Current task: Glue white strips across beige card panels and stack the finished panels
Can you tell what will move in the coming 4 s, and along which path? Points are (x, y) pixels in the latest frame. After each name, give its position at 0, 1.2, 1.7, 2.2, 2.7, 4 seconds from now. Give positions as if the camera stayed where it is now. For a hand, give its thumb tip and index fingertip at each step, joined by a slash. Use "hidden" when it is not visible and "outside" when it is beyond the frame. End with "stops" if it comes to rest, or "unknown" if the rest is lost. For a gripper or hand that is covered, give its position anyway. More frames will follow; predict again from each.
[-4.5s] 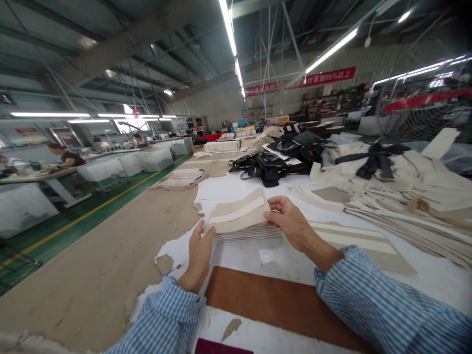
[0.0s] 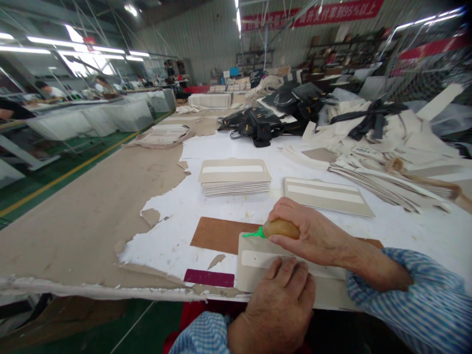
glue bottle with green nozzle: (279, 229) (296, 225) (321, 225) (355, 228) (398, 236) (346, 227)
right hand: (274, 235)/(272, 231) (290, 228)/(287, 225) (311, 230)/(310, 228) (335, 233)/(336, 229) (372, 238)/(375, 235) (329, 232)/(328, 224)

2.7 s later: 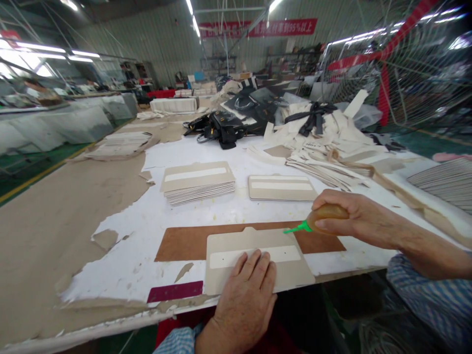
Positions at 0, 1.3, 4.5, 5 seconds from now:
glue bottle with green nozzle: (326, 216) (288, 216) outside outside
right hand: (313, 221)/(316, 218) (282, 223)/(282, 216) (337, 180)/(344, 177) (352, 156)/(351, 162)

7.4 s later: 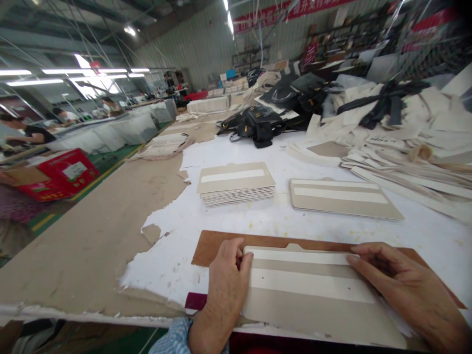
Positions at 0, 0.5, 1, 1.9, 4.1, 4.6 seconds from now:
beige card panel with white stripe: (310, 289) (310, 289) (310, 289) (310, 289) (359, 255) (339, 194)
white strip: (299, 257) (301, 255) (297, 250) (302, 252) (349, 222) (340, 182)
left hand: (245, 254)/(246, 245) (246, 254)/(249, 249) (247, 250)/(246, 253) (244, 249)/(243, 250) (296, 249)/(279, 217) (309, 201)/(289, 183)
right hand: (346, 257)/(351, 255) (348, 258)/(354, 257) (348, 255)/(350, 254) (361, 251)/(365, 265) (407, 239)/(395, 223) (376, 194)/(374, 189)

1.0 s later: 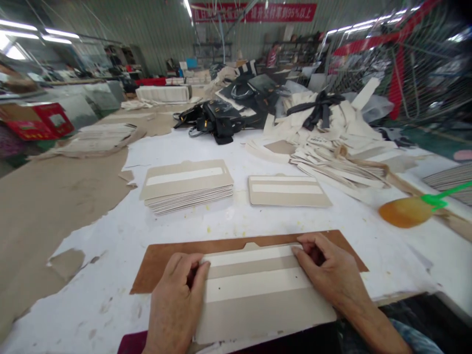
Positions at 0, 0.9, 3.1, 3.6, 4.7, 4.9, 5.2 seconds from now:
beige card panel with white stripe: (258, 288) (258, 288) (299, 252) (287, 190) (294, 194) stops
white strip: (251, 256) (254, 257) (288, 221) (286, 179) (291, 182) stops
left hand: (203, 262)/(203, 265) (199, 262)/(199, 262) (248, 258)/(234, 221) (264, 200)/(247, 182) (148, 193)/(146, 191) (150, 196)/(150, 191) (141, 194)/(142, 190)
right hand: (297, 246)/(298, 245) (306, 242)/(309, 254) (336, 227)/(327, 213) (315, 188)/(314, 183) (223, 185)/(218, 182) (220, 185)/(219, 182) (217, 175)/(219, 173)

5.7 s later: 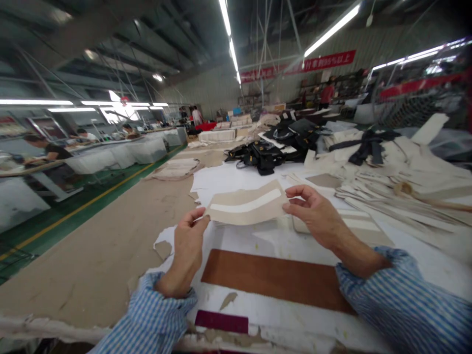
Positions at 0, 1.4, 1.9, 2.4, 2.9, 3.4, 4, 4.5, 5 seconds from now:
beige card panel with white stripe: (247, 206) (318, 313) stops
glue bottle with green nozzle: outside outside outside outside (346, 279) (318, 274) (300, 270) (292, 263) (286, 259)
left hand: (211, 215)/(206, 212) (254, 325)/(247, 309) (336, 352)/(319, 310) unknown
right hand: (282, 207)/(288, 198) (441, 350)/(430, 335) outside (452, 268)/(471, 263) (343, 276)/(335, 252) (311, 284)/(313, 262) (292, 274)/(291, 265) (287, 266)/(285, 263) (284, 264)/(281, 259)

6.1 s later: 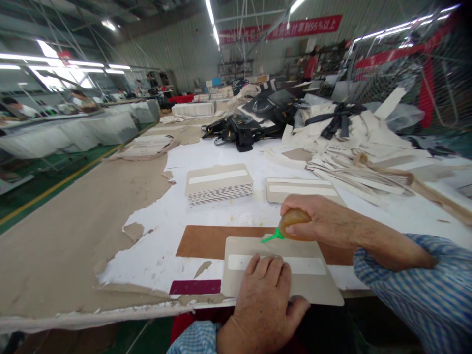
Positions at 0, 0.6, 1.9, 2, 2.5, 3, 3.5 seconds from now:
glue bottle with green nozzle: (294, 222) (340, 228) (341, 226) (336, 225) (318, 222) (299, 221) (282, 221)
right hand: (289, 230)/(286, 224) (329, 231)/(329, 228) (332, 230)/(327, 223) (329, 229)/(324, 221) (311, 228)/(308, 220) (293, 228)/(290, 219) (277, 229)/(274, 220)

